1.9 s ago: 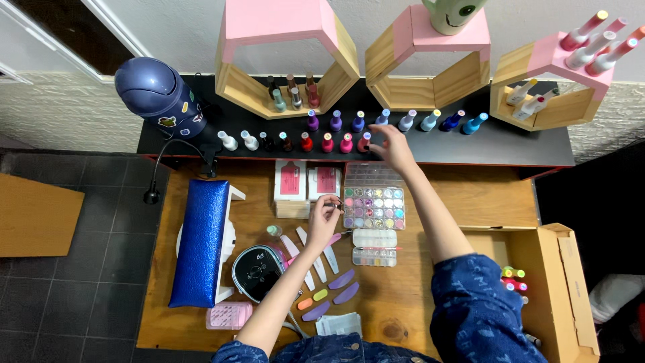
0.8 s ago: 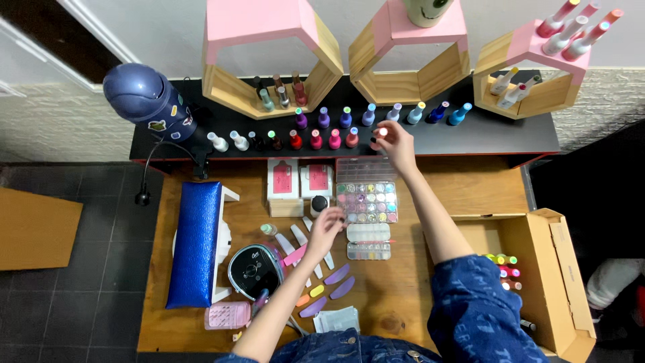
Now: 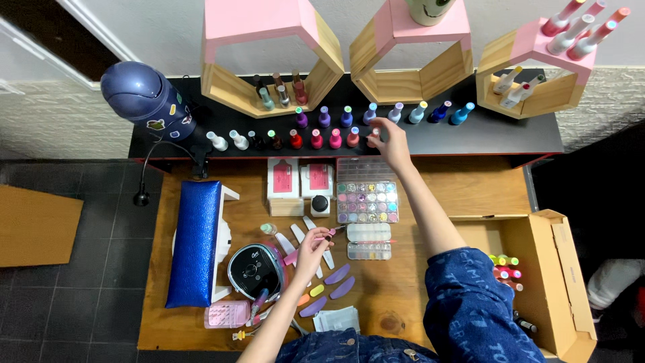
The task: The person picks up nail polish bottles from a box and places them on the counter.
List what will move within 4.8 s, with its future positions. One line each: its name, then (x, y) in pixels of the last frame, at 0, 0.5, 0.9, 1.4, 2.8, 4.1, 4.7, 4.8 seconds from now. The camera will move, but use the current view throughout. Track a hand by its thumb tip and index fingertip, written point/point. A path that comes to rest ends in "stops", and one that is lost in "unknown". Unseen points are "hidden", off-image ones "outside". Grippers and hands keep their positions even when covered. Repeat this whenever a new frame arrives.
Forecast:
hot pink nail polish bottle: hidden hidden hidden hidden hidden (509, 276) (447, 300) (438, 299)
left hand: (328, 239)/(327, 230) (328, 240)/(326, 231) (327, 241)/(326, 232) (326, 244)/(325, 234) (404, 296)/(405, 284) (442, 297)/(441, 285) (454, 313)/(446, 295) (444, 310)/(436, 293)
right hand: (368, 139)/(369, 120) (356, 135)/(354, 128) (365, 134)/(365, 121) (375, 143)/(377, 126) (503, 270)/(500, 265) (515, 279)/(512, 270) (471, 289)/(466, 278) (460, 289)/(457, 278)

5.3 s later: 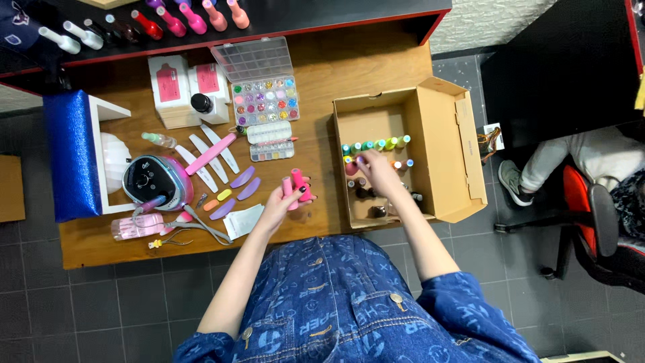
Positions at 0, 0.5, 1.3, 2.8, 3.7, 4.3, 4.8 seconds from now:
rose pink nail polish bottle: (351, 167) (337, 167) (272, 63) (261, 17) stops
hot pink nail polish bottle: (300, 186) (317, 173) (254, 142) (241, 99) (284, 13) stops
light pink nail polish bottle: (288, 191) (306, 177) (245, 152) (228, 107) (238, 112) (241, 103) (256, 101)
left hand: (306, 188)/(306, 179) (322, 176)/(323, 167) (256, 141)/(264, 137) (238, 98)/(245, 98) (242, 119)/(245, 105) (250, 113)/(239, 85) (262, 114)/(237, 85)
right hand: (358, 162)/(354, 157) (346, 150)/(341, 143) (274, 60)/(272, 43) (241, 90)/(236, 86) (287, 12)/outside (272, 30)/(269, 9) (255, 96)/(251, 85)

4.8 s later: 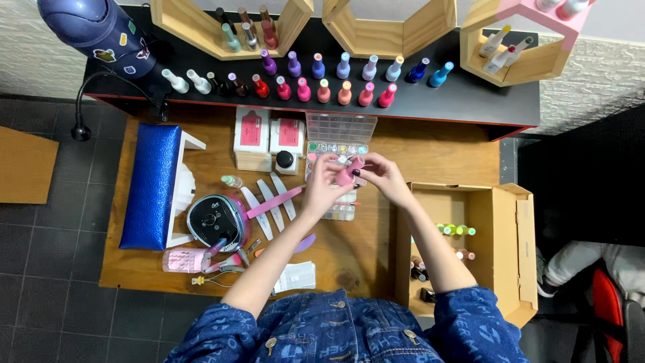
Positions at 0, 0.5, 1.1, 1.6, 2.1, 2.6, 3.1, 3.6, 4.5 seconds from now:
light pink nail polish bottle: (348, 172) (364, 175) (414, 108) (406, 98) (407, 99) stops
bright orange nail polish bottle: hidden hidden hidden hidden hidden (450, 252) (450, 252) (453, 258) (462, 272)
pale orange nail polish bottle: hidden hidden hidden hidden hidden (438, 253) (438, 253) (436, 253) (431, 268)
left hand: (354, 188)/(337, 157) (356, 186)/(354, 170) (334, 194)/(330, 176) (322, 205)/(321, 194) (322, 207)/(323, 198) (325, 220)/(323, 208) (349, 247)/(351, 238) (364, 257)/(367, 249) (442, 284)/(442, 257)
right hand: (354, 173)/(353, 162) (373, 175)/(372, 157) (410, 106)/(415, 93) (405, 101)/(406, 86) (407, 102)/(407, 86) (468, 173)/(469, 160) (472, 266)/(472, 253) (437, 259)/(436, 249) (452, 281)/(446, 261)

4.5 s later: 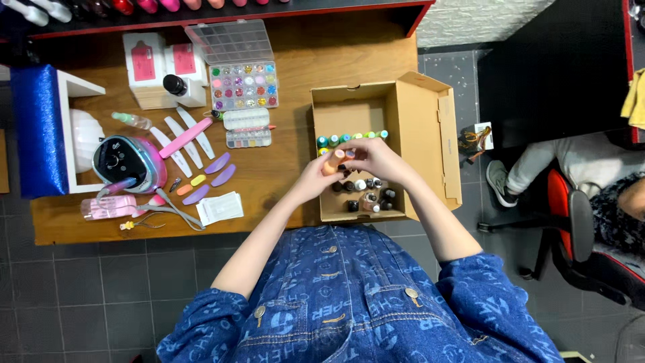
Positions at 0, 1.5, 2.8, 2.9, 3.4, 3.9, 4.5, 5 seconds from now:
bright orange nail polish bottle: (350, 155) outside stops
pale orange nail polish bottle: (333, 162) (253, 159) (287, 85) (289, 86) outside outside stops
left hand: (346, 177)/(344, 151) (266, 163)/(264, 157) (296, 107)/(289, 99) (287, 100)/(294, 95) (282, 136)/(288, 124) (276, 157)/(281, 149) (276, 160)/(280, 150) (298, 173)/(300, 161)
right hand: (342, 166)/(336, 149) outside (285, 87)/(278, 76) (286, 80)/(278, 71) outside outside outside (387, 144)/(383, 135)

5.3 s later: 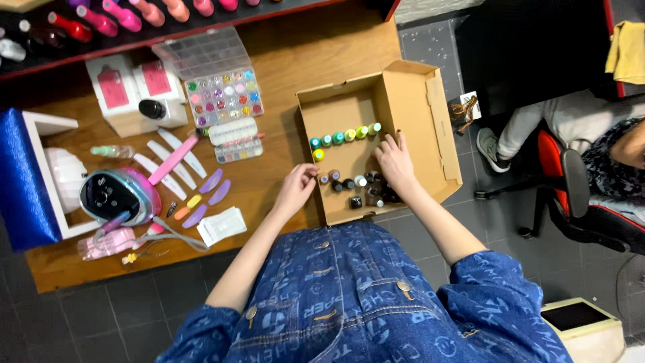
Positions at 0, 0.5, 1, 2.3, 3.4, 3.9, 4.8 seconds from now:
dark brown nail polish bottle: (334, 175) (327, 181) (320, 186) (318, 129) outside outside outside
tan nail polish bottle: hidden hidden hidden (294, 156) (269, 141) (273, 110) outside
mauve nude nail polish bottle: (324, 179) (332, 168) (281, 175) (267, 165) (246, 152) (248, 122) (266, 128)
left hand: (312, 181)/(316, 169) (336, 180)/(339, 154) (290, 182)/(290, 173) (289, 171)/(282, 152) (270, 153)/(264, 136) (271, 122)/(268, 108) (282, 142)/(277, 124)
right hand: (380, 154)/(379, 153) (345, 168)/(341, 160) (317, 195)/(312, 180) (320, 131)/(305, 110) outside outside outside

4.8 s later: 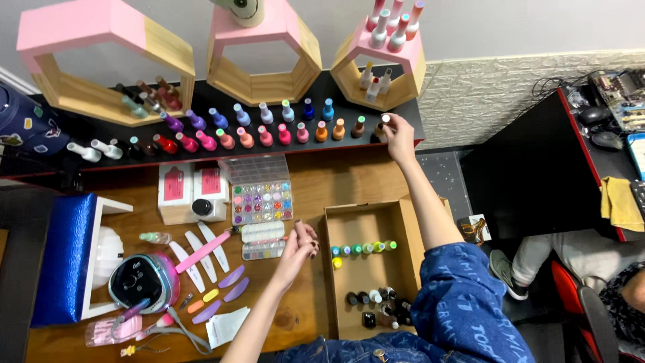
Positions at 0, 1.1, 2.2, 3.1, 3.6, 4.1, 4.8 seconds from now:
mauve nude nail polish bottle: (301, 232) (326, 221) (398, 128) (395, 125) hidden hidden hidden
black-capped nail polish bottle: (364, 297) (364, 297) (364, 297) (364, 297) (364, 297) (364, 297) (379, 298)
left hand: (314, 246)/(311, 230) (336, 238)/(322, 214) (293, 271)/(291, 260) (296, 276)/(293, 265) (321, 285)/(321, 273) (351, 300)/(354, 288) (374, 308)/(376, 281)
right hand: (383, 125)/(383, 114) (336, 219)/(329, 206) (401, 125)/(399, 117) (407, 139)/(416, 124) (412, 259)/(410, 249) (394, 304)/(387, 292) (385, 302)/(380, 296)

